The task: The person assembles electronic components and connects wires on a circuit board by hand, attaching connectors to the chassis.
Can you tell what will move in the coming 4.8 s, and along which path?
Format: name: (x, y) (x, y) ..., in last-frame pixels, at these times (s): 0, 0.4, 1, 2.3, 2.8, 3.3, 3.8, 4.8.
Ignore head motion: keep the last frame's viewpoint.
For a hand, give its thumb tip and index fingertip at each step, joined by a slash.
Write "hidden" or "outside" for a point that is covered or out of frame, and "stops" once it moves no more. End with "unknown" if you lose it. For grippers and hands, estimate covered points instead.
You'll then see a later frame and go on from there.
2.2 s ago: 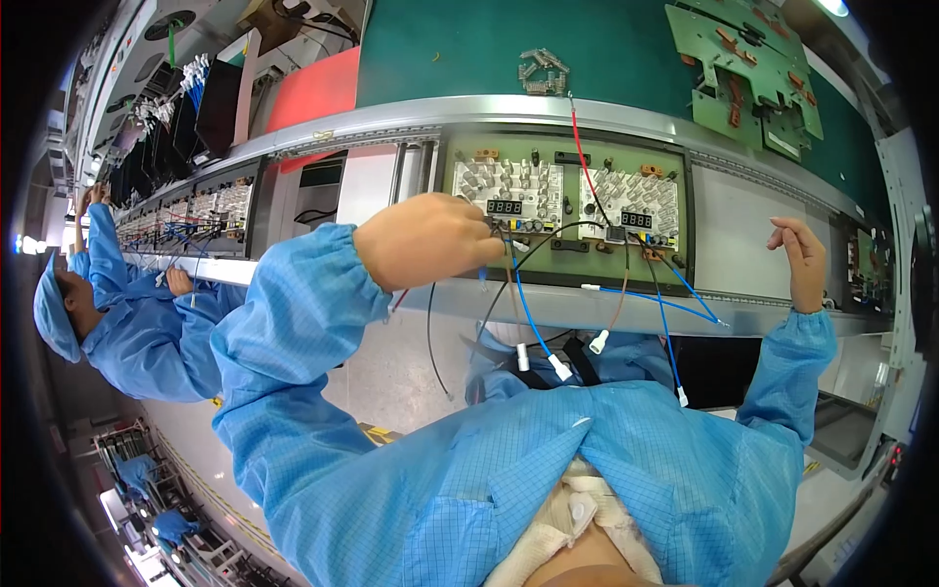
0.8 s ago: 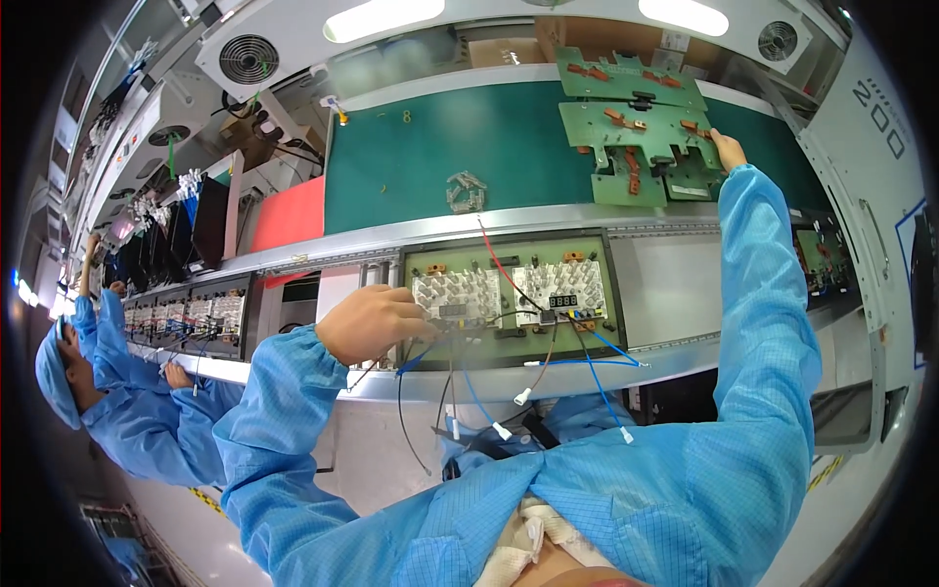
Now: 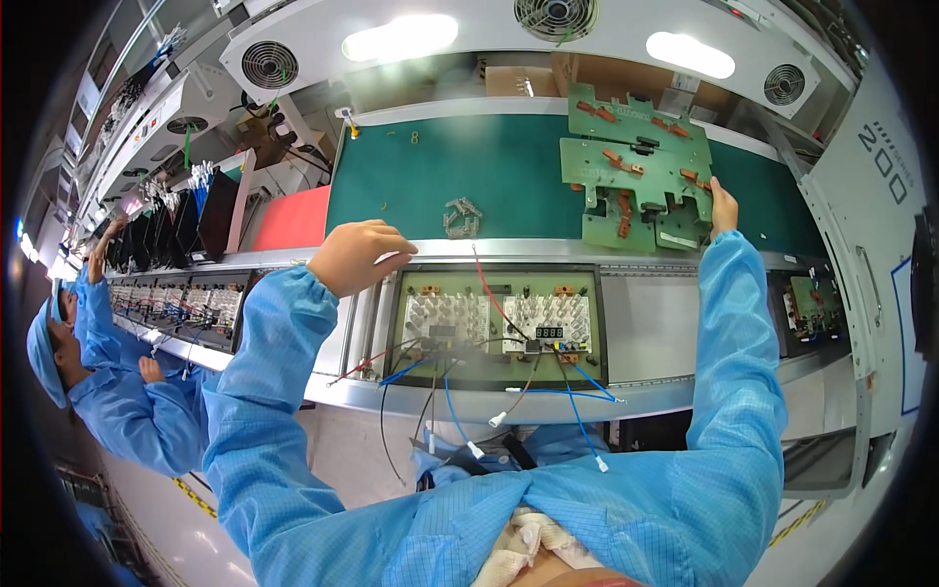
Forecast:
green cover plate with orange clamps: (640, 176) (631, 170) (600, 176) (592, 168) (600, 162) (597, 171) (597, 169) (589, 168)
left hand: (404, 257)/(406, 253) (494, 174)/(492, 159) (526, 150)/(513, 161) (522, 149)/(507, 155) (535, 126)/(524, 132) (523, 157)/(510, 160) (524, 149)/(513, 157) (513, 151)/(507, 154)
right hand: (712, 175)/(704, 181) (707, 177)/(696, 179) (683, 191)/(675, 193) (672, 190)/(668, 185) (677, 195)/(670, 189) (678, 193)/(672, 189) (682, 192)/(675, 188) (671, 191)/(661, 188)

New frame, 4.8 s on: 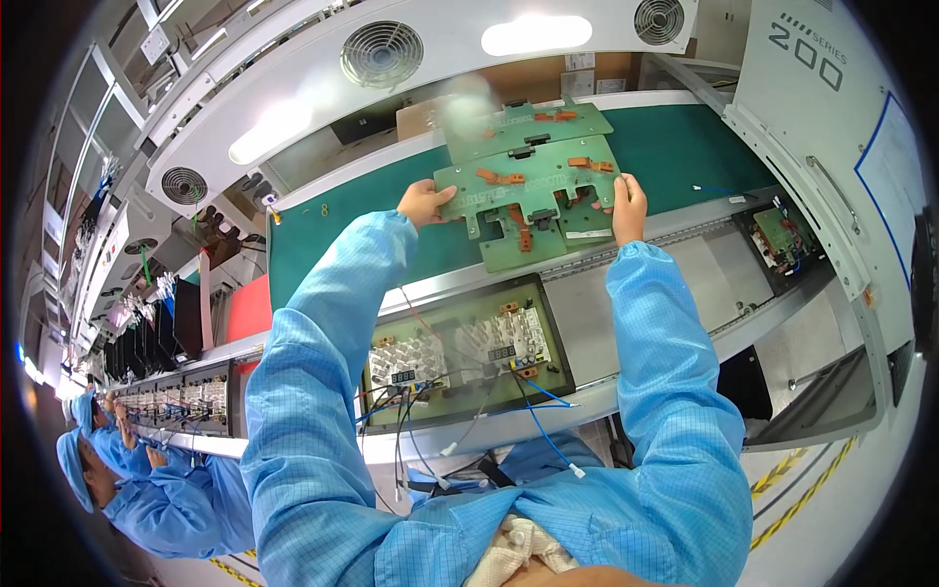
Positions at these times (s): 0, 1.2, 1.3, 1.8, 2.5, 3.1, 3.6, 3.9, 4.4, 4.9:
green cover plate with orange clamps: (528, 182) (507, 150) (485, 154) (470, 257) (509, 289) (522, 311) (514, 315) (515, 316) (519, 323) (515, 327)
left hand: (454, 186)/(451, 190) (378, 147)/(386, 131) (338, 160)/(348, 140) (353, 277)/(359, 261) (387, 316)/(390, 302) (407, 318)/(415, 300) (403, 318)/(413, 307) (405, 321)/(414, 310) (408, 330)/(418, 322) (410, 329)/(418, 326)
right hand: (619, 177)/(609, 177) (635, 148)/(629, 134) (596, 158)/(595, 129) (597, 238)/(585, 222) (634, 291)/(625, 259) (646, 298)/(632, 280) (641, 295)/(628, 285) (641, 297)/(628, 288) (640, 299)/(626, 292) (635, 303)/(623, 298)

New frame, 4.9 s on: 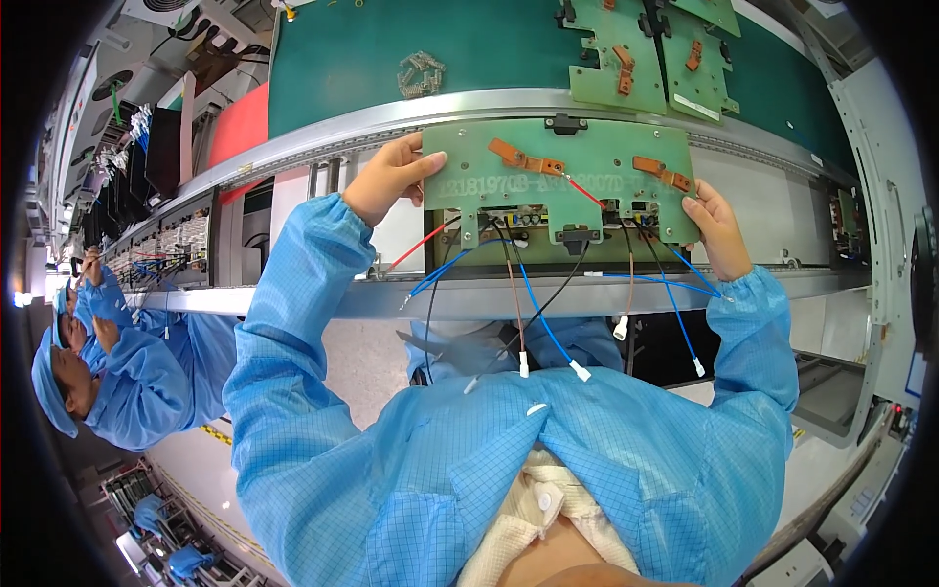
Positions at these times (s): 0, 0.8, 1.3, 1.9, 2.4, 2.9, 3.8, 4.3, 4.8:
green cover plate with orange clamps: (563, 178) (555, 189) (560, 186) (532, 171) (563, 175) (599, 144) (625, 79) (639, 94) (601, 81)
left hand: (445, 156)/(451, 155) (437, 171)/(440, 169) (446, 171)/(438, 159) (409, 155)/(446, 120) (433, 148)/(470, 114) (492, 118)/(520, 81) (549, 41)/(538, 42) (562, 53)/(552, 54) (510, 32)/(500, 33)
right hand: (687, 196)/(673, 186) (677, 209)/(680, 196) (640, 179)/(629, 140) (622, 156)/(613, 110) (653, 157)/(643, 112) (683, 125)/(671, 91) (687, 72)/(672, 45) (703, 84)/(686, 55) (676, 69)/(663, 37)

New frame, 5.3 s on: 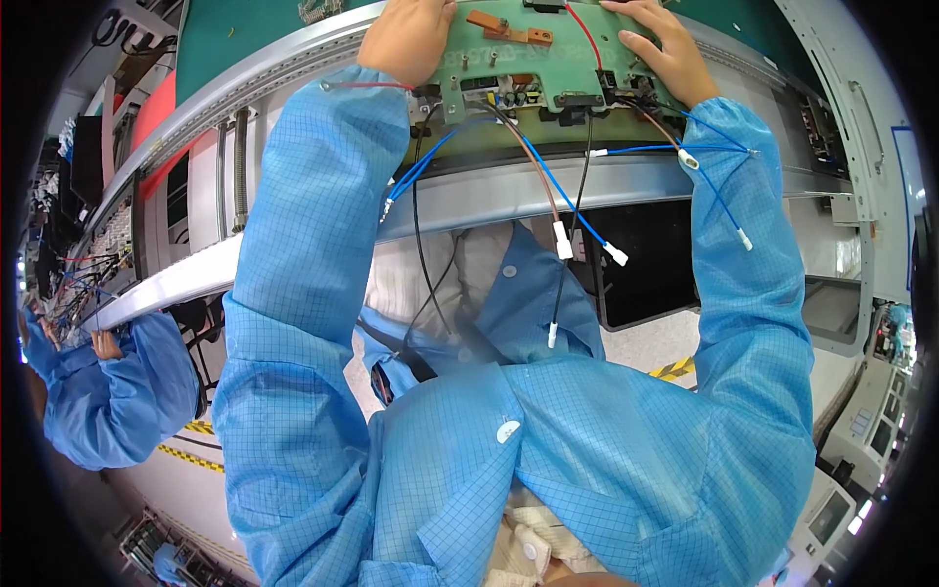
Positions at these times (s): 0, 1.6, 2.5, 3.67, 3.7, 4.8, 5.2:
green cover plate with orange clamps: (555, 53) outside (434, 94) (455, 60) stops
bundle of colored wires with connectors: (668, 139) (668, 139) (668, 139) (668, 139) (668, 139) (524, 170) (532, 175)
left hand: (453, 8)/(442, 9) (496, 12)/(486, 14) (358, 78)/(358, 73) (373, 84)/(398, 60) (377, 98)/(407, 68) (468, 184)/(453, 165) (486, 172)/(454, 163)
right hand: (629, 39)/(615, 7) (679, 17)/(639, 16) (528, 46)/(507, 46) (617, 81)/(600, 58) (617, 100)/(600, 72) (514, 164)/(521, 135) (512, 170)/(516, 141)

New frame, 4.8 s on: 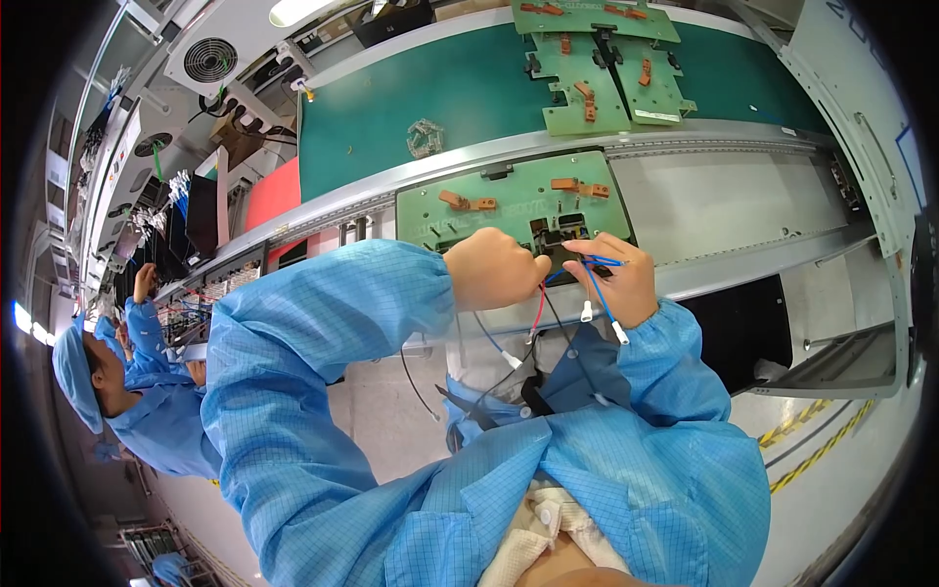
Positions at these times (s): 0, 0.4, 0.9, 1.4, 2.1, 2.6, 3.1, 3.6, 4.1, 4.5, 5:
bundle of colored wires with connectors: (575, 273) (581, 276) (568, 260) (570, 211) (586, 195) (614, 186) (627, 171) (624, 165) (620, 172) (623, 167) (625, 179)
left hand: (533, 286)/(520, 270) (546, 275)/(521, 269) (548, 259)/(519, 246) (574, 231)/(544, 228) (594, 214)/(550, 220) (587, 221)/(565, 224) (635, 194)/(623, 178) (628, 178)/(621, 168) (625, 177)/(602, 152) (619, 179)/(586, 182) (626, 158)/(621, 151)
right hand: (568, 268)/(572, 244) (567, 272)/(569, 249) (560, 254)/(561, 240) (572, 241)/(581, 233) (600, 258)/(606, 249) (596, 199)/(601, 193) (597, 204)/(600, 214) (611, 208)/(627, 225) (626, 216)/(631, 223) (631, 211)/(635, 219) (635, 198)/(640, 208)

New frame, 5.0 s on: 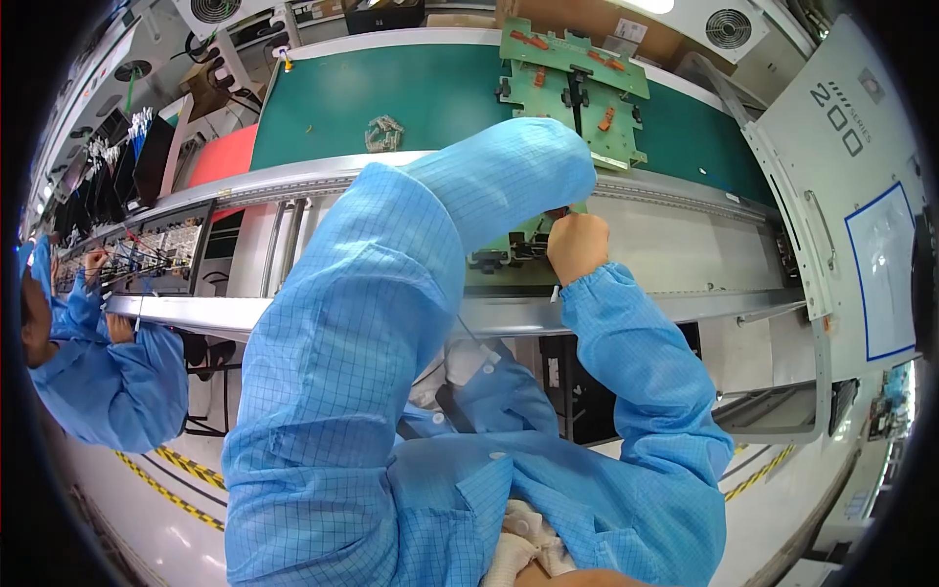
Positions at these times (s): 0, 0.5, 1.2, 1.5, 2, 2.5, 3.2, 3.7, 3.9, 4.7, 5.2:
bundle of colored wires with connectors: (558, 214) (560, 215) (548, 245) (543, 247) (540, 222) (566, 231) (613, 227) (608, 220) stops
bundle of colored wires with connectors: (464, 332) (464, 332) (464, 332) (464, 332) (464, 332) (464, 332) (464, 332) (483, 290) (471, 313) (489, 238) (513, 226)
left hand: (564, 195)/(560, 188) (560, 214)/(561, 201) (564, 234)/(559, 219) (557, 232)/(551, 218) (467, 142)/(473, 136) (329, 174)/(342, 171) (371, 199)/(382, 185) (432, 317)/(438, 289) (452, 304)/(454, 288) (462, 242)/(466, 223) (489, 233)/(484, 218)
right hand: (564, 233)/(567, 244) (560, 230)/(563, 240) (587, 174)/(577, 178) (565, 172)/(564, 174) (563, 174)/(567, 162) (583, 186)/(587, 165) (620, 182)/(615, 174) (524, 316)/(513, 277) (482, 304)/(463, 273) (491, 234)/(491, 231) (498, 233)/(498, 237)

